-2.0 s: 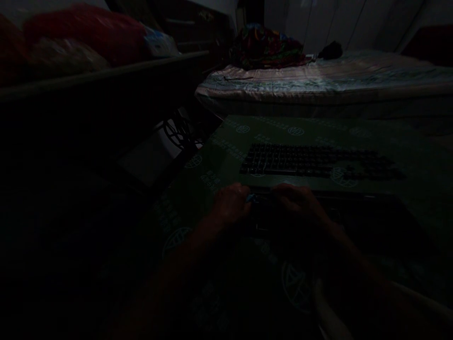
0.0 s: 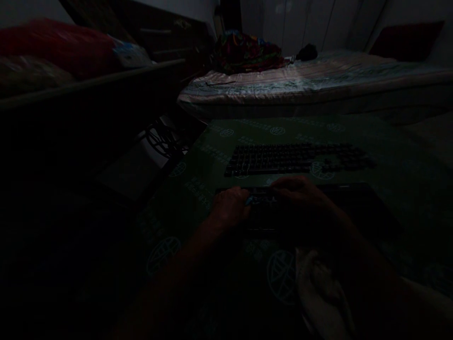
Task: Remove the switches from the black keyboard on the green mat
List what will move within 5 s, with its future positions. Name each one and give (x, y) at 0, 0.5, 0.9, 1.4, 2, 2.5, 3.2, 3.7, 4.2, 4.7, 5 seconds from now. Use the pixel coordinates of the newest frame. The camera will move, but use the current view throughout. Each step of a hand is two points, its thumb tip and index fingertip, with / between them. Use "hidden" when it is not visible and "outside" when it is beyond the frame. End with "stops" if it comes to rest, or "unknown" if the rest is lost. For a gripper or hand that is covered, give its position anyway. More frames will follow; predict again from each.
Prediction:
small blue puller tool: (249, 200) (269, 199) (267, 202) (278, 203) (280, 203) (269, 204) (280, 224) (267, 213) (252, 207) (270, 189) (271, 189)
thin dark cleaning brush: hidden hidden hidden hidden (308, 180) (315, 172) (317, 164) (335, 154) (339, 173) (341, 172) (328, 176)
left hand: (248, 207)/(247, 202) (265, 205)/(262, 201) (264, 207)/(261, 203) (274, 209)/(274, 204) (276, 206)/(274, 202) (265, 209)/(264, 208) (276, 231)/(274, 226) (261, 220)/(264, 216) (251, 212)/(251, 210) (261, 196)/(267, 191) (262, 198)/(268, 191)
right hand: (274, 191)/(271, 194) (288, 187)/(290, 192) (289, 186)/(290, 190) (299, 184)/(300, 188) (302, 184)/(302, 188) (310, 170)/(306, 173) (310, 161)/(307, 164) (316, 154)/(313, 157) (335, 171)/(330, 171) (341, 168)/(335, 169) (325, 172)/(318, 173)

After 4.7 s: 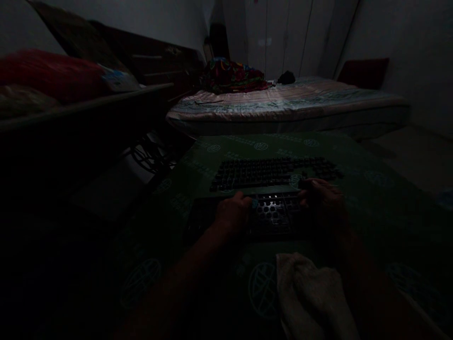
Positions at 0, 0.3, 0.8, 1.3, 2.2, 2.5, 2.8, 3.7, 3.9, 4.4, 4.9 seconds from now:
small blue puller tool: (253, 203) (255, 204) (252, 207) (251, 210) (248, 212) (248, 213) (249, 212) (244, 214) (245, 213) (245, 215) (242, 219)
thin dark cleaning brush: (311, 185) (301, 189) (274, 202) (269, 203) (267, 203) (266, 203) (265, 204) (261, 204) (260, 205) stops
left hand: (245, 211)/(250, 205) (246, 212)/(252, 206) (247, 222)/(252, 211) (247, 218)/(250, 212) (245, 219)/(249, 212) (244, 220)/(249, 214) (244, 220)/(250, 212) (240, 222)/(246, 214) (240, 223)/(246, 213) (239, 225)/(245, 216) (236, 229)/(243, 222)
right hand: (311, 182)/(307, 183) (298, 186)/(293, 187) (271, 201)/(266, 202) (267, 203)/(262, 204) (267, 205)/(261, 205) (266, 205)/(260, 206) (267, 205)/(260, 205) (261, 209)/(254, 209) (260, 209)/(253, 210) (260, 208)/(254, 209) (257, 212)/(254, 210)

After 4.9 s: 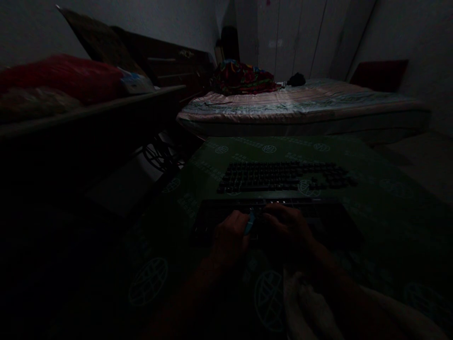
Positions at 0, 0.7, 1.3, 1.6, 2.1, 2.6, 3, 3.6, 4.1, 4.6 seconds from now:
left hand: (244, 232)/(250, 226) (240, 227)/(247, 220) (239, 225)/(246, 217) (240, 228)/(246, 220) (240, 227)/(247, 220) (242, 228)/(248, 222) (247, 231)/(251, 225) (247, 235)/(251, 232) (247, 233)/(251, 227) (247, 237)/(250, 234)

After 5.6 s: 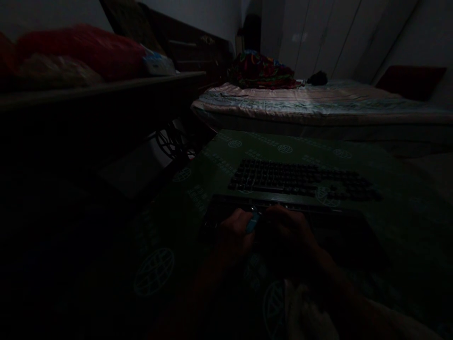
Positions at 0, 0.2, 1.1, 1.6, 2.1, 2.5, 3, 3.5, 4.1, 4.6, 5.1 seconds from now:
small blue puller tool: (253, 222) (256, 224) (249, 224) (242, 226) (244, 222) (243, 216) (245, 219) (244, 220) (238, 223) stops
left hand: (250, 228)/(255, 224) (251, 232)/(258, 227) (245, 229)/(252, 222) (239, 231)/(244, 230) (240, 229)/(246, 226) (241, 221)/(246, 216) (242, 226)/(246, 221) (242, 226)/(248, 219) (236, 230)/(241, 227) (236, 231)/(240, 228) (237, 229)/(243, 224)
right hand: (271, 219)/(264, 219) (274, 218)/(268, 220) (273, 221)/(265, 223) (267, 225)/(259, 225) (268, 228)/(257, 224) (262, 224)/(254, 221) (263, 222)/(256, 224) (265, 223)/(257, 222) (261, 226)/(253, 225) stops

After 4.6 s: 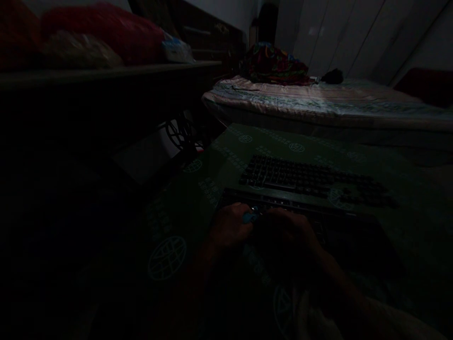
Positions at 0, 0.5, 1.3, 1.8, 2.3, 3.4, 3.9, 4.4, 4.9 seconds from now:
small blue puller tool: (249, 217) (250, 216) (249, 211) (243, 202) (239, 199) (261, 204) (257, 205) hidden hidden
left hand: (247, 225)/(251, 222) (248, 223)/(253, 219) (247, 218)/(252, 215) (248, 207)/(248, 202) (239, 206)/(244, 195) (255, 213)/(258, 204) (255, 209)/(255, 207) (251, 213)/(255, 213) (268, 218)/(271, 217)
right hand: (274, 223)/(265, 221) (272, 225)/(262, 218) (268, 224)/(259, 218) (292, 207)/(287, 206) (346, 205)/(335, 207) (353, 209)/(345, 209) stops

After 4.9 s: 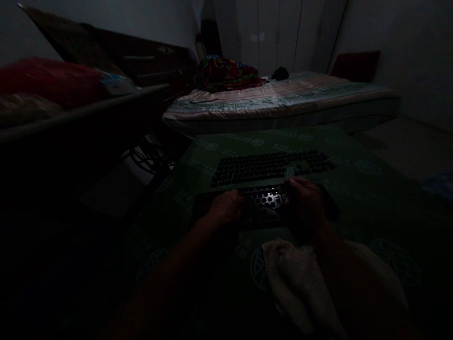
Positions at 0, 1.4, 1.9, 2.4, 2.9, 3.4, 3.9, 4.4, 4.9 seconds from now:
left hand: (238, 210)/(242, 209) (261, 211)/(260, 208) (260, 210)/(260, 207) (265, 209)/(266, 205) (270, 210)/(269, 205) (267, 209)/(267, 205) (265, 211)/(265, 207) (267, 212)/(267, 208) (269, 217)/(270, 213)

